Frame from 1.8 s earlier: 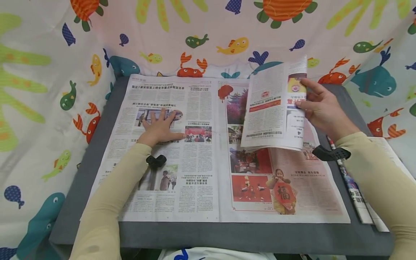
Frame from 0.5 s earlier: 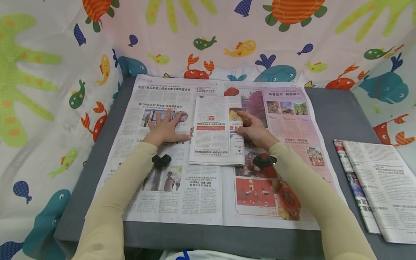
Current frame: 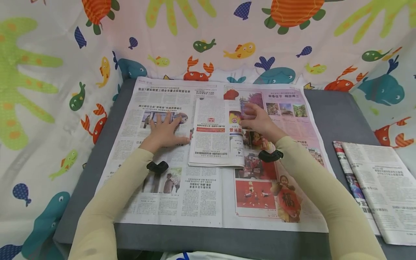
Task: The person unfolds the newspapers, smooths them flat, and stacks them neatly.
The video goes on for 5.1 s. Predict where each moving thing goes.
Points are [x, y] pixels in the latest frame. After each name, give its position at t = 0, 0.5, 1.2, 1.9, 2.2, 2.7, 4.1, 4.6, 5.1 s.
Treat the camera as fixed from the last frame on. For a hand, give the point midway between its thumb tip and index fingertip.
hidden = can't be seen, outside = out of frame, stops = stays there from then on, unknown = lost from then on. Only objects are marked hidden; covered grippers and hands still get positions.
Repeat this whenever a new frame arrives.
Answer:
newspaper with a red and orange page: [217, 131] [217, 131] [220, 131] [220, 131] [219, 131] [219, 130] [234, 128] [247, 131] [248, 134]
left hand: [188, 129] [195, 146] unknown
right hand: [242, 113] [202, 137] [194, 150] [198, 141] [199, 138] [205, 132] [264, 120] [287, 125] [311, 134]

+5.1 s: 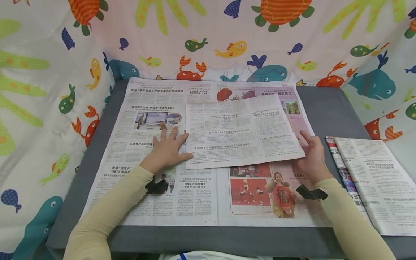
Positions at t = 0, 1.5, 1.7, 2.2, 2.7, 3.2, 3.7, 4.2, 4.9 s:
right hand: [303, 131] [233, 145] [235, 143] [235, 130] unknown

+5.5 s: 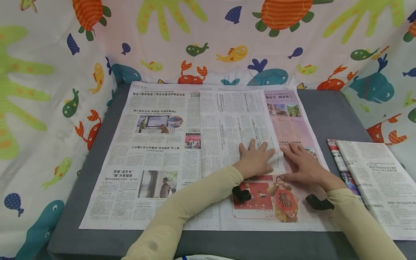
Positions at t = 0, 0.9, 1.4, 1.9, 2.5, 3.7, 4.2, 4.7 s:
newspaper with a red and orange page: [238, 131] [238, 131] [233, 130] [214, 128] [201, 131] [200, 132] [200, 131] [196, 147]
left hand: [275, 159] [266, 137] [225, 118] [176, 120] [141, 141] [211, 141] [211, 141] [207, 153]

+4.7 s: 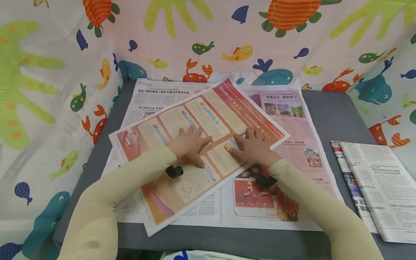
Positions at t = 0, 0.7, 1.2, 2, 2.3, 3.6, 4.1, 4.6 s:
newspaper with a red and orange page: [200, 144] [211, 148] stops
left hand: [211, 152] [227, 152] unknown
right hand: [233, 140] [229, 127] [227, 138] [227, 139] [226, 138] [175, 148] [179, 142] [181, 142]

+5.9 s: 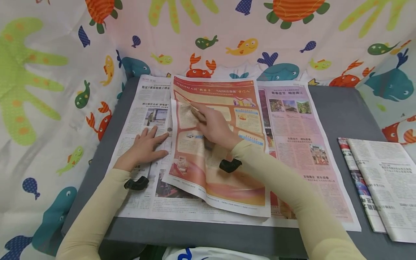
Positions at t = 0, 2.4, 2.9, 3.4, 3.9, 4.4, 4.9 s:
newspaper with a red and orange page: [218, 141] hidden hidden [227, 144] stops
left hand: [170, 142] [137, 139] [136, 139] [156, 127] [172, 125] unknown

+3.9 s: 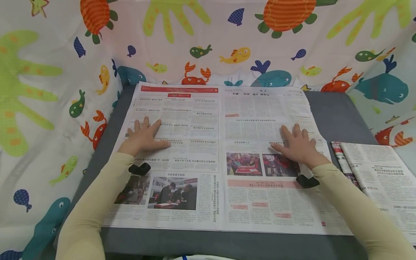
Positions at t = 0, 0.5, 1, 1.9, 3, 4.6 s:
right hand: [278, 136] [277, 139] [279, 138] [285, 138] [275, 134] [357, 163]

